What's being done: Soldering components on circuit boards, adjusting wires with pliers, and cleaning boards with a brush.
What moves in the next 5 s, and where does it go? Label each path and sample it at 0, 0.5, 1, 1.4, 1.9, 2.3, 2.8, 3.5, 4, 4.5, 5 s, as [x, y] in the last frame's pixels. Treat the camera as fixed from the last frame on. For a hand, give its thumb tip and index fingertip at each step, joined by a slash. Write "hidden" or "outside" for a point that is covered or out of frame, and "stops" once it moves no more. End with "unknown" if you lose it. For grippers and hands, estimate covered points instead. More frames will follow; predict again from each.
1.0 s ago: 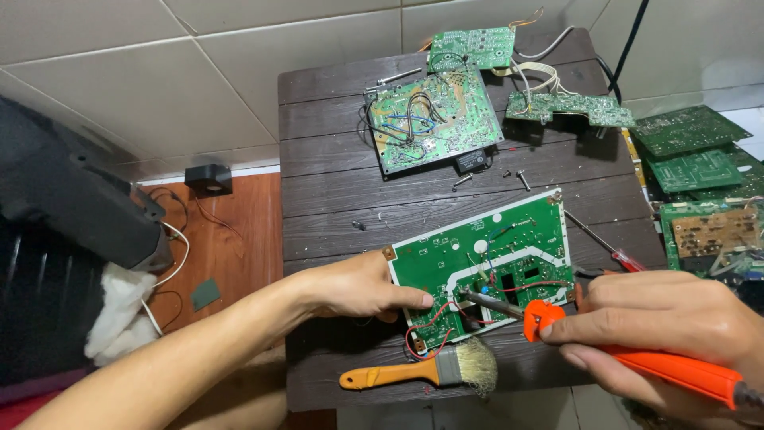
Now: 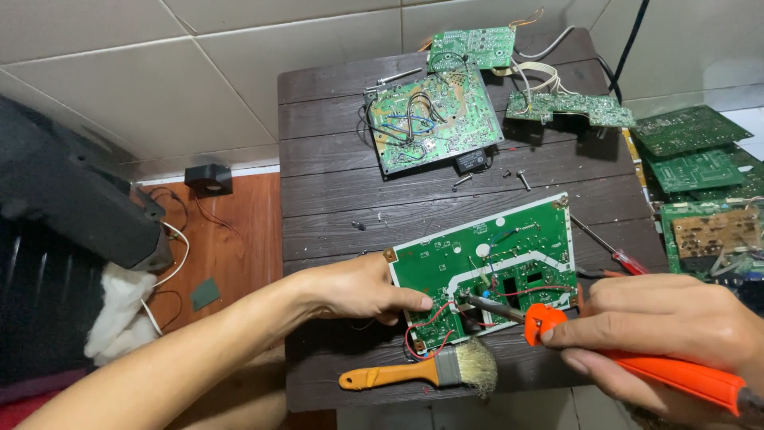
large green circuit board with cutouts and AV jacks: [485, 272] [485, 273] [481, 269] [457, 265] [410, 228] [430, 251] [433, 244] [465, 266] [460, 273] stops
orange soldering iron: [587, 339] [588, 339] [612, 336] [695, 216] [592, 193] [583, 214] [538, 211] [592, 206] stops
left hand: [430, 304]/[428, 299] [431, 305]/[424, 298] [431, 302]/[427, 288] [411, 291]/[410, 280] [347, 252]/[337, 258] [351, 258]/[389, 232] [361, 247]/[394, 222] [397, 221]/[382, 217] [417, 231]/[393, 204] [421, 235]/[391, 211] [419, 236]/[389, 215]
right hand: [568, 353]/[550, 340] [569, 355]/[551, 339] [601, 356]/[573, 340] [716, 221]/[672, 218] [617, 209]/[576, 186] [595, 226]/[578, 227] [549, 225]/[550, 208] [510, 237]/[508, 228] [441, 277]/[438, 268] [450, 273]/[444, 268] [447, 272]/[445, 270]

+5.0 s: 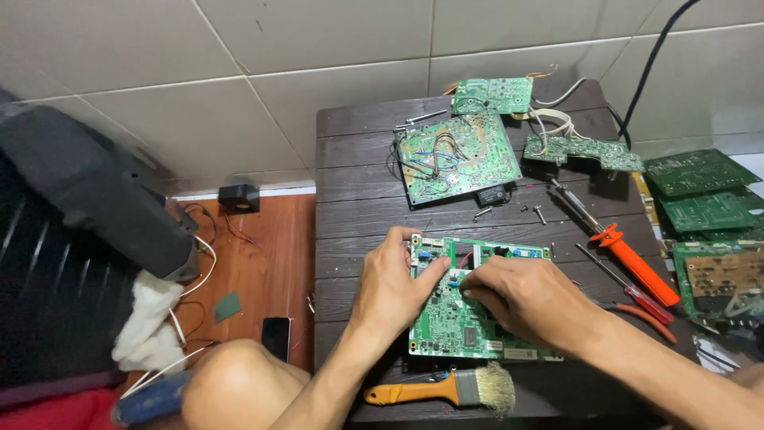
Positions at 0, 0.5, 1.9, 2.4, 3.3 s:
left hand: [447, 259]/[419, 239] [428, 257]/[394, 235] [270, 324]/[245, 315] [266, 330]/[243, 312] [372, 259]/[372, 229]
right hand: [471, 292]/[470, 290] [484, 303]/[485, 292] [610, 272]/[601, 250] [594, 281]/[582, 261] [588, 303]/[579, 283]

